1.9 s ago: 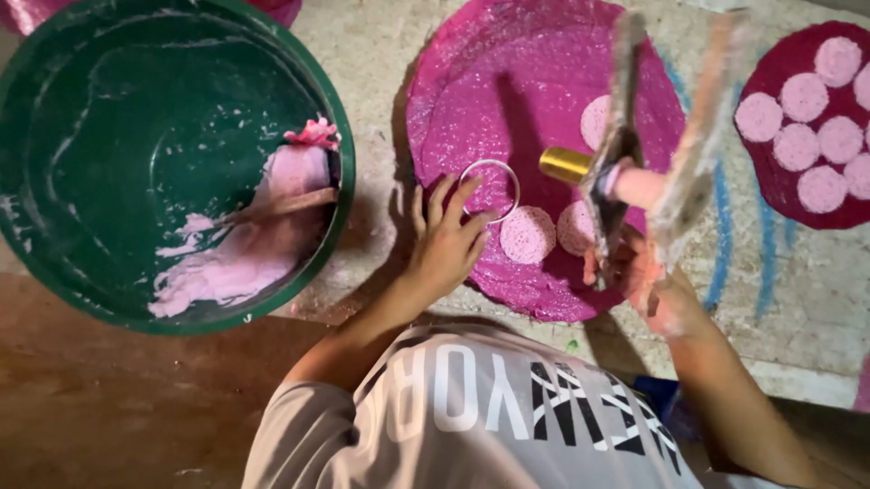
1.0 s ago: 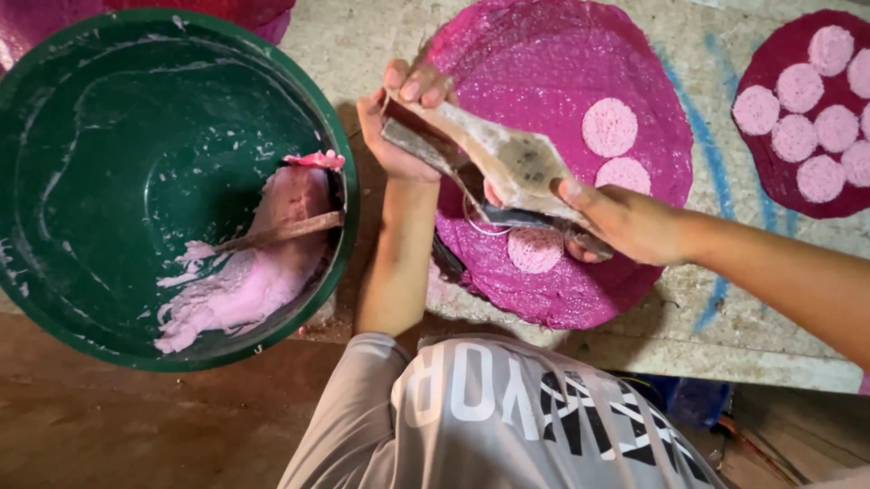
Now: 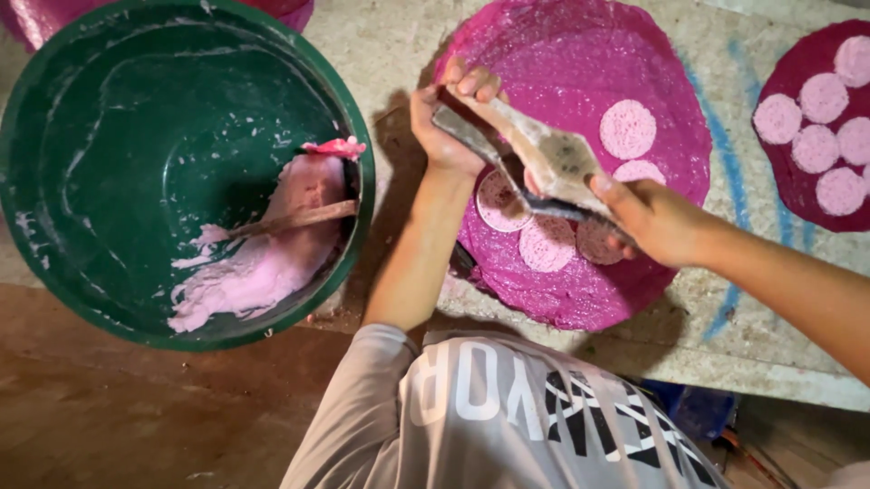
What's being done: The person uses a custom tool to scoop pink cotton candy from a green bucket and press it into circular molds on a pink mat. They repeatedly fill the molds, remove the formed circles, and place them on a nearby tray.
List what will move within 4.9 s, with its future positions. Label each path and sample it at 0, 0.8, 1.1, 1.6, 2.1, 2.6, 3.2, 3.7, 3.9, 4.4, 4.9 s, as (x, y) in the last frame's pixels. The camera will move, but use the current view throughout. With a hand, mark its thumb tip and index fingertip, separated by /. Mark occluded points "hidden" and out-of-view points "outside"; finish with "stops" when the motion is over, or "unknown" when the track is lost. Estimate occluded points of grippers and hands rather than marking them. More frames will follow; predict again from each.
wooden press with brass barrel: (544, 166) (618, 152) (736, 212) (757, 244) (616, 166) (595, 153) (591, 152) (608, 131) (584, 130) (729, 201) (780, 273)
metal ring mold: (504, 201) (504, 201) (521, 189) (562, 170) (563, 175) (563, 175) (563, 175) (563, 175) (563, 175) (571, 184) (560, 182)
left hand: (428, 79)/(449, 81) (502, 184)/(499, 121) (509, 223)/(521, 144) (556, 201)/(571, 118) (498, 41)/(546, 67) (488, 57)/(512, 83) (497, 49)/(520, 74) (510, 27)/(535, 53) (502, 13)/(532, 38) (538, 205)/(559, 174) (555, 214)/(559, 132)
right hand: (587, 181)/(602, 237) (684, 219)/(606, 205) (763, 286)/(672, 248) (781, 318)/(700, 259) (670, 177)/(651, 235) (649, 164)/(659, 221) (641, 167)/(640, 212) (644, 152)/(644, 198) (647, 154)/(631, 191) (756, 283)/(674, 257) (776, 337)/(708, 296)

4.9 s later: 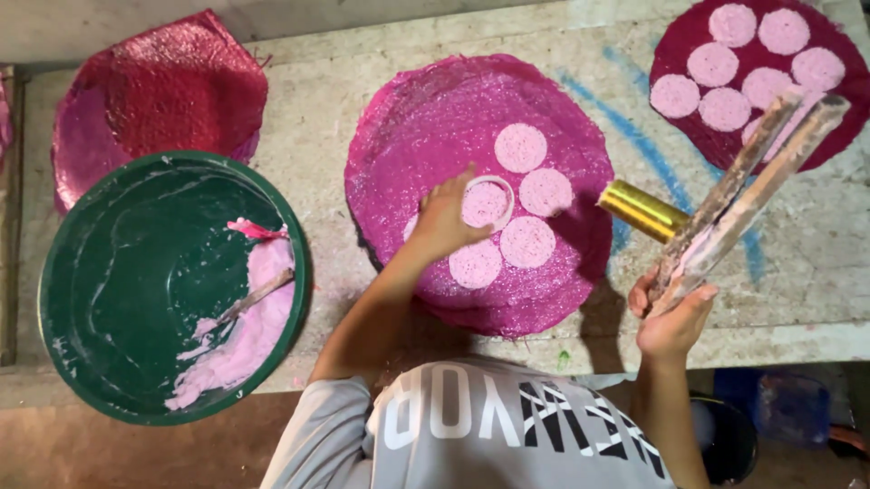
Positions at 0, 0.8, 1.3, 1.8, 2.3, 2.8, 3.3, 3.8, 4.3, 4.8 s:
wooden press with brass barrel: (707, 231) (366, 469) outside (2, 357) outside outside (10, 393) outside (52, 356) (17, 335)
metal ring mold: (487, 204) (427, 177) stops
long flat spreading knife: (256, 296) (256, 296) (256, 296) (256, 296) (210, 311) (203, 341) (217, 364) (170, 418) (117, 299) (9, 370)
left hand: (488, 232)/(468, 163) (383, 433)/(387, 429) (232, 480)/(257, 439) (97, 386)/(91, 371) (27, 379)/outside (22, 384)/outside (36, 378)/(6, 381) (3, 380)/outside (105, 369)/(12, 330) (39, 343)/outside
right hand: (719, 295)/(657, 272) outside/(396, 409) outside (4, 281)/outside (244, 298)/(247, 291) (228, 340)/(224, 327) (245, 364)/(233, 347) (188, 421)/(175, 411) (131, 329)/(120, 315) (98, 370)/(22, 357)

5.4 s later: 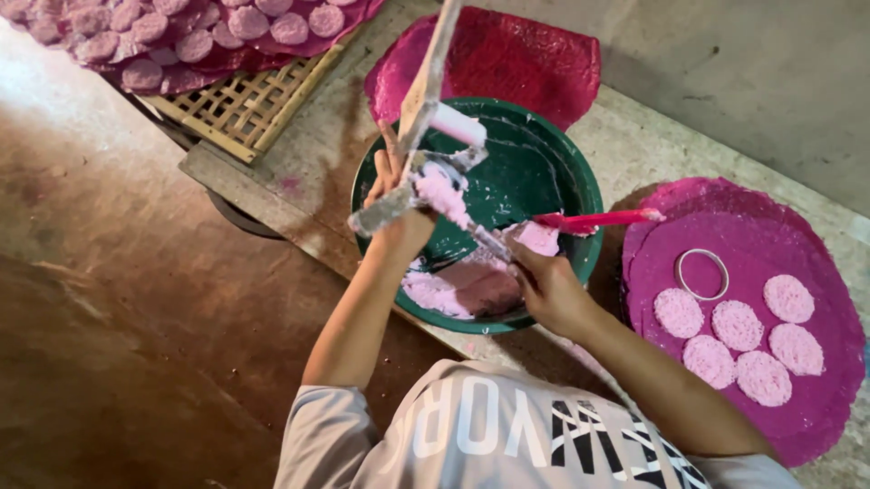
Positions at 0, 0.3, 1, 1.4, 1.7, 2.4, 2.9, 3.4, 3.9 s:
wooden press with brass barrel: (428, 170) (423, 161) (462, 226) (469, 241) (438, 219) (437, 188) (443, 184) (522, 228) (642, 371)
long flat spreading knife: (500, 250) (519, 232) (610, 266) (581, 278) (649, 265) (501, 242) (519, 256) (512, 292) (512, 292)
left hand: (442, 195)/(429, 154) (436, 192)/(430, 160) (475, 258)/(467, 202) (485, 264)/(483, 203) (457, 225)/(446, 173) (451, 199)/(429, 157) (453, 200)/(439, 160) (505, 286)/(521, 265) (607, 382)/(630, 370)
right hand: (525, 267)/(513, 236) (539, 255)/(527, 223) (577, 283)/(547, 244) (540, 278)/(525, 248) (617, 270)/(581, 223) (528, 271)/(514, 231) (540, 273)/(532, 242) (610, 253)/(618, 181) (710, 426)/(727, 376)

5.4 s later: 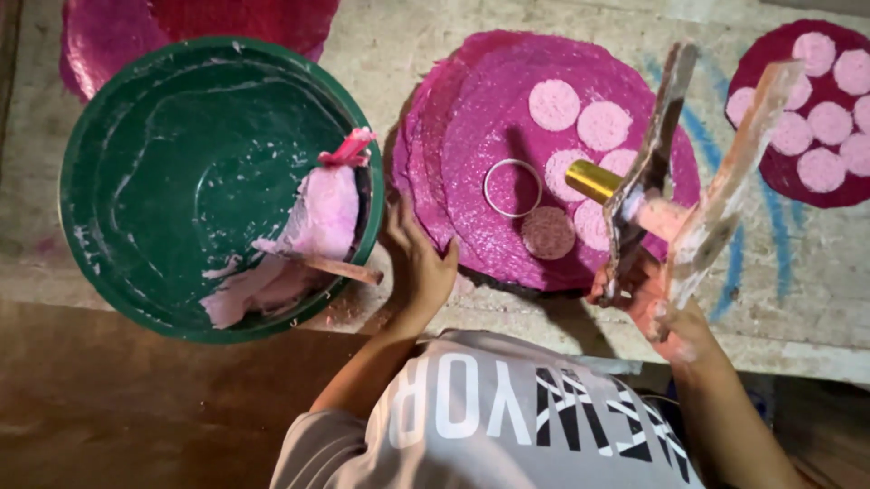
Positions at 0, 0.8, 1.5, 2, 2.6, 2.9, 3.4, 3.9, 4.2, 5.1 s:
wooden press with brass barrel: (659, 211) (596, 225) (550, 191) (568, 181) (565, 189) (553, 183) (597, 171) (724, 212) (718, 217) (532, 150)
metal ring mold: (513, 187) (513, 187) (513, 187) (513, 187) (513, 187) (513, 187) (510, 213) (526, 163) (528, 160) (515, 173)
left hand: (454, 241)/(417, 199) (508, 163)/(536, 129) (431, 108)/(453, 113) (466, 98)/(483, 105) (459, 104)/(478, 111) (452, 101)/(470, 106) (500, 203)/(499, 147) (523, 200)/(511, 121) (540, 176)/(521, 110) (421, 83)/(449, 94)
right hand: (657, 313)/(612, 258) (679, 291)/(599, 291) (609, 205)/(596, 259) (615, 196)/(618, 244) (604, 199)/(610, 251) (598, 191)/(603, 242) (658, 231)/(600, 227) (768, 278)/(685, 242) (762, 278)/(686, 229) (578, 155)/(586, 195)

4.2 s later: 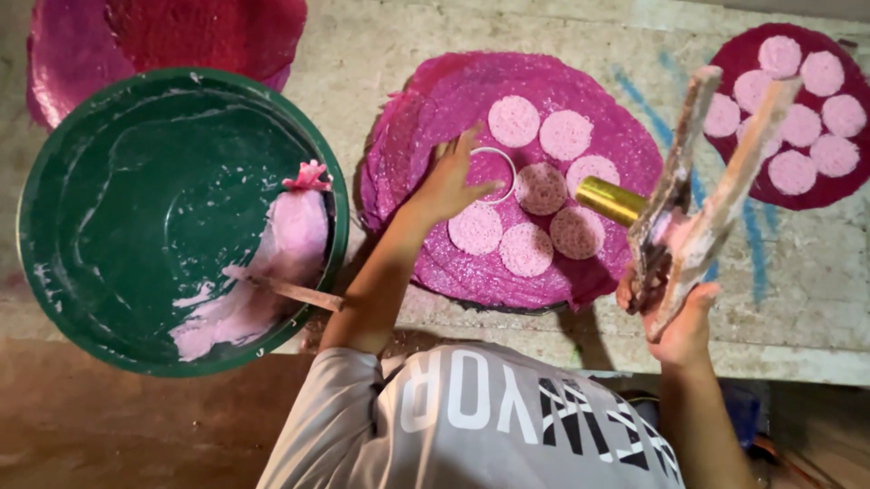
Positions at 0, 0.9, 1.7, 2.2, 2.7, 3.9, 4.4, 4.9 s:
wooden press with brass barrel: (680, 228) (491, 164) (488, 158) (499, 139) (512, 123) (669, 245) (407, 431) outside
metal ring mold: (488, 175) (474, 190) (474, 190) (474, 190) (470, 191) (437, 141) (421, 165) (421, 165)
left hand: (503, 188)/(481, 120) (374, 99)/(403, 110) (376, 88)/(405, 104) (382, 73)/(406, 90) (418, 132)/(442, 135) (470, 185)/(414, 105) (388, 453)/(418, 381) outside/(277, 476)
right hand: (722, 292)/(650, 239) (537, 170)/(550, 206) (531, 161)/(556, 208) (532, 150)/(552, 180) (564, 148)/(562, 182) (671, 310)/(628, 299) (464, 463)/(438, 370) outside

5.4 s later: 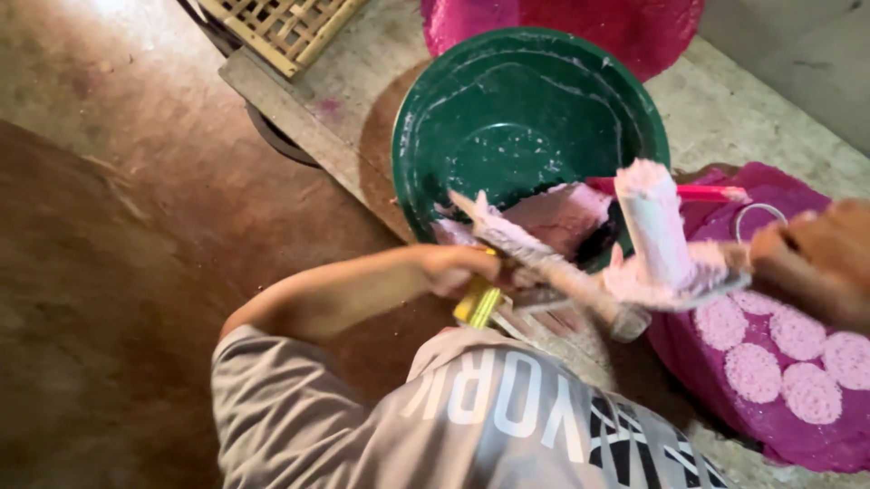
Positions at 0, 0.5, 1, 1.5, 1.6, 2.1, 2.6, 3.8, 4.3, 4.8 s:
wooden press with brass barrel: (585, 272) (420, 155) (422, 180) (420, 180) (421, 179) (438, 131) (520, 176) (476, 148) (501, 182) (489, 164)
long flat spreading knife: (532, 238) (514, 234) (635, 185) (570, 225) (547, 231) (609, 235) (655, 213) (702, 229) (638, 228) (641, 228)
left hand: (505, 280)/(540, 280) (447, 178)/(442, 152) (454, 191)/(443, 160) (453, 195)/(439, 159) (454, 197)/(441, 161) (466, 145)/(450, 96) (538, 200)/(548, 160) (494, 162)/(492, 126) (510, 199)/(516, 154) (504, 184)/(501, 129)
right hand: (747, 283)/(752, 245) (546, 263)/(551, 238) (615, 190)/(616, 187) (592, 245)/(594, 248) (577, 256)/(575, 252) (626, 257)/(606, 239) (599, 207)/(599, 188) (637, 224)/(639, 213) (585, 225)/(588, 214) (594, 227)/(602, 215)

